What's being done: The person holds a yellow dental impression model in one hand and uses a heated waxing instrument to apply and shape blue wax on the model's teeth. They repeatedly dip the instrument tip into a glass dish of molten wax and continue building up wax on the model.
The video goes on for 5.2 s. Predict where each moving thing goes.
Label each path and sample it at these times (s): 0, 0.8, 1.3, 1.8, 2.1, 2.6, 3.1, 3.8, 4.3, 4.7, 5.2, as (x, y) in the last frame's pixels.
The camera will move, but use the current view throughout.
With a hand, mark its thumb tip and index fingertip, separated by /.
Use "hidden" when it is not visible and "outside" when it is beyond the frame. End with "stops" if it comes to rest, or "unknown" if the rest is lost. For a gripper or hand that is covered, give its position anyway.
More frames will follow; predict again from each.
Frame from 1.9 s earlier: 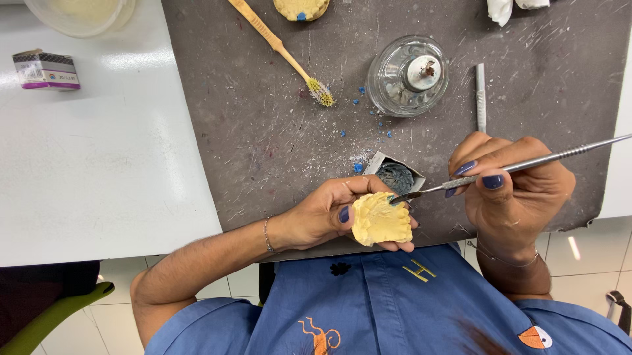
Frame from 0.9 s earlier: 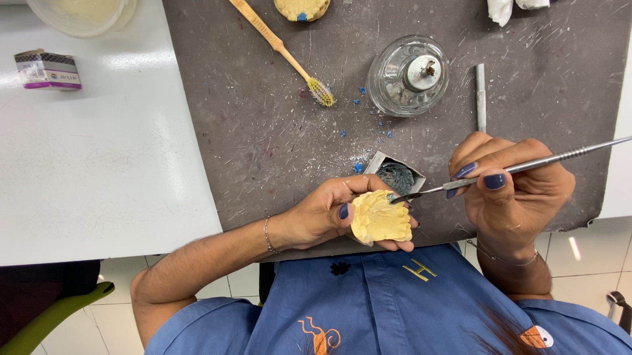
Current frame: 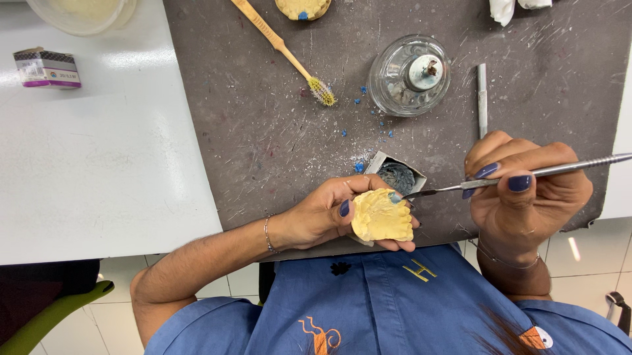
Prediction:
yellow dental model: (382, 216) (383, 217) (386, 224) (385, 219) (377, 212) (357, 171) (346, 169) (352, 166) (350, 168) (353, 173) (375, 213)
metal waxing instrument: (523, 176) (515, 176) (612, 144) (599, 121) (572, 128) (541, 144) (541, 163) (534, 141) (520, 154) (539, 157) (525, 133)
left hand: (343, 206)/(399, 203) (345, 208)/(399, 206) (354, 223)/(408, 204) (360, 236)/(409, 182) (355, 242)/(395, 170) (376, 198)/(363, 130) (371, 195)/(354, 133) (367, 189)/(353, 127) (365, 189)/(349, 144) (365, 200)/(349, 148) (380, 245)/(374, 187)
right hand: (517, 179)/(504, 172) (505, 180)/(492, 174) (602, 163)/(579, 157) (604, 134)/(589, 124) (573, 134)/(607, 108) (533, 155)/(553, 145) (495, 182)/(518, 174) (532, 166)/(541, 120) (527, 170)/(516, 155) (559, 161)/(526, 165) (522, 142)/(519, 122)

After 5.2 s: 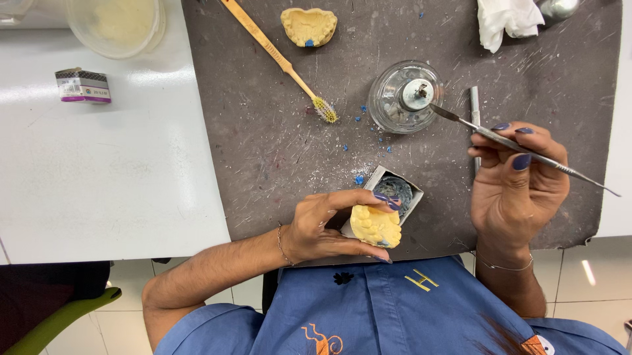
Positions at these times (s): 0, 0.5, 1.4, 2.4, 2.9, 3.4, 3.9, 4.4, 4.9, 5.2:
yellow dental model: (376, 225) (381, 232) (382, 229) (373, 209) (372, 200) (374, 195) (377, 196) (363, 193) (369, 192) (372, 201)
metal waxing instrument: (523, 151) (501, 143) (522, 154) (532, 147) (493, 189) (484, 192) (475, 160) (519, 157) (533, 150) (568, 144)
left hand: (381, 258)/(376, 200) (385, 263)/(384, 210) (384, 263)/(382, 208) (378, 243)/(373, 185) (379, 234)/(372, 172) (381, 226)/(371, 165) (386, 227)/(374, 170) (375, 222)/(359, 160) (376, 223)/(366, 148) (380, 232)/(372, 172)
right hand: (521, 160)/(518, 141) (497, 153)/(498, 134) (513, 164)/(521, 148) (524, 153)/(521, 147) (464, 186)/(474, 162) (456, 186)/(463, 169) (466, 168)/(464, 159) (513, 161)/(514, 156) (520, 148)/(532, 133) (556, 144)/(561, 132)

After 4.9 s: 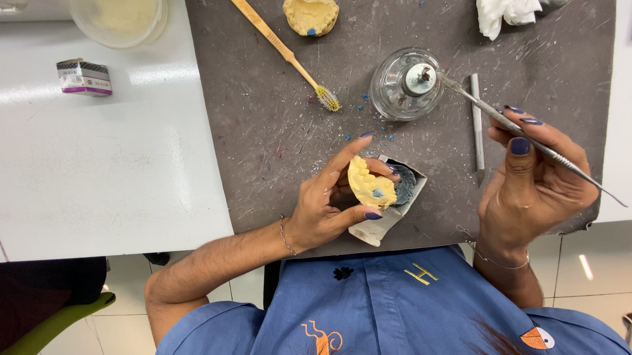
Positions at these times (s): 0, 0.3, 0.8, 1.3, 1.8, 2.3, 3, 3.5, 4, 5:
metal waxing instrument: (531, 139) (566, 131) (525, 193) (523, 211) (520, 212) (519, 213) (513, 220) stops
left hand: (378, 216)/(366, 141) (382, 224)/(373, 164) (389, 227)/(375, 171) (389, 219)/(373, 175) (390, 218)/(371, 173) stops
right hand: (519, 137)/(530, 122) (555, 132)/(559, 120) (537, 201)/(542, 174) (489, 207)/(521, 192) (474, 200)/(500, 197) (473, 200)/(507, 193) (478, 214)/(509, 200) (478, 218)/(506, 202) (481, 221)/(507, 205) (479, 218)/(503, 208)

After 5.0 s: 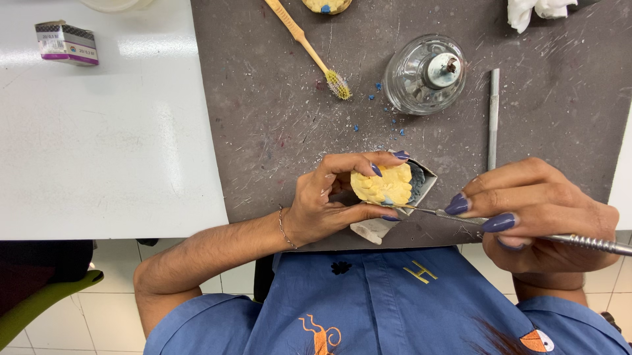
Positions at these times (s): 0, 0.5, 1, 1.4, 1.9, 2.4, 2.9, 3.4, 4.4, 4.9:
yellow dental model: (381, 184) (382, 184) (381, 185) (372, 173) (402, 180) (394, 190) (397, 208) (395, 212) (392, 192) (392, 174)
metal waxing instrument: (518, 229) (519, 229) (518, 229) (583, 207) (566, 123) (531, 132) (550, 100) (551, 98) (477, 161) (479, 144)
left hand: (388, 214)/(371, 171) (388, 214)/(371, 171) (387, 216)/(371, 171) (389, 204)/(356, 156) (406, 206)/(376, 175) (390, 218)/(364, 187) (388, 231)/(370, 204) (390, 240)/(371, 206) (395, 222)/(366, 177) (397, 202)/(371, 155)
right hand: (485, 222)/(511, 212) (481, 216)/(514, 210) (491, 226)/(508, 223) (626, 234)/(583, 208) (543, 131)/(566, 130) (516, 128)/(537, 127) (548, 103)/(567, 98) (551, 102)/(568, 97) (454, 173)/(459, 151) (459, 161)/(460, 144)

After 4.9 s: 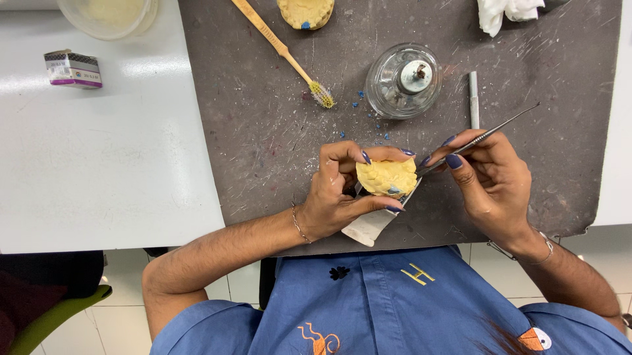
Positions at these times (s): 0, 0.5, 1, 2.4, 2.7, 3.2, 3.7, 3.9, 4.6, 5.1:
yellow dental model: (386, 177) (378, 178) (384, 185) (371, 189) (374, 188) (384, 186) stops
metal waxing instrument: (472, 144) (532, 125) (551, 78) (554, 244) (527, 246) (514, 253) (510, 253) (510, 253) (510, 258) (512, 260)
left hand: (393, 204)/(364, 160) (387, 208)/(360, 158) (389, 222)/(386, 160) (386, 215)/(360, 163) (386, 215)/(358, 174) (394, 214)/(370, 170) stops
right hand: (453, 162)/(453, 145) (541, 129)/(541, 119) (554, 85)/(577, 70) (574, 268)/(558, 239) (528, 254)/(529, 223) (495, 265)/(510, 245) (483, 257)/(512, 251) (483, 257)/(514, 252) (480, 264)/(503, 256) (479, 260)/(502, 255)

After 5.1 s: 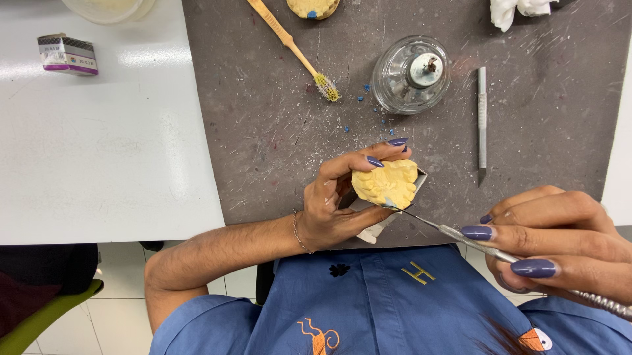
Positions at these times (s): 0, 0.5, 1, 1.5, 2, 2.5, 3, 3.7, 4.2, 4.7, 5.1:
yellow dental model: (385, 184) (386, 185) (386, 185) (387, 186) (390, 205) (386, 216) (371, 189) (391, 188) (404, 236) (406, 224) (377, 214)
metal waxing instrument: (513, 259) (513, 261) (515, 261) (510, 260) (585, 268) (583, 224) (579, 178) (571, 181) (564, 189) (574, 172) (543, 131)
left hand: (395, 211)/(373, 166) (395, 211)/(374, 166) (397, 211)/(375, 166) (398, 212)/(376, 166) (391, 228)/(379, 189) (392, 244)/(373, 194) (411, 219)/(345, 175) (423, 217)/(365, 180) (404, 257)/(369, 244) (409, 247)/(367, 223) (380, 230)/(344, 212)
right hand: (480, 259)/(504, 254) (480, 263)/(504, 257) (480, 259)/(501, 258) (477, 259)/(498, 251) (616, 284)/(587, 273) (625, 251)/(580, 225) (625, 205)/(581, 188) (624, 208)/(579, 185) (622, 216)/(577, 190) (616, 198)/(585, 170) (539, 138)/(567, 133)

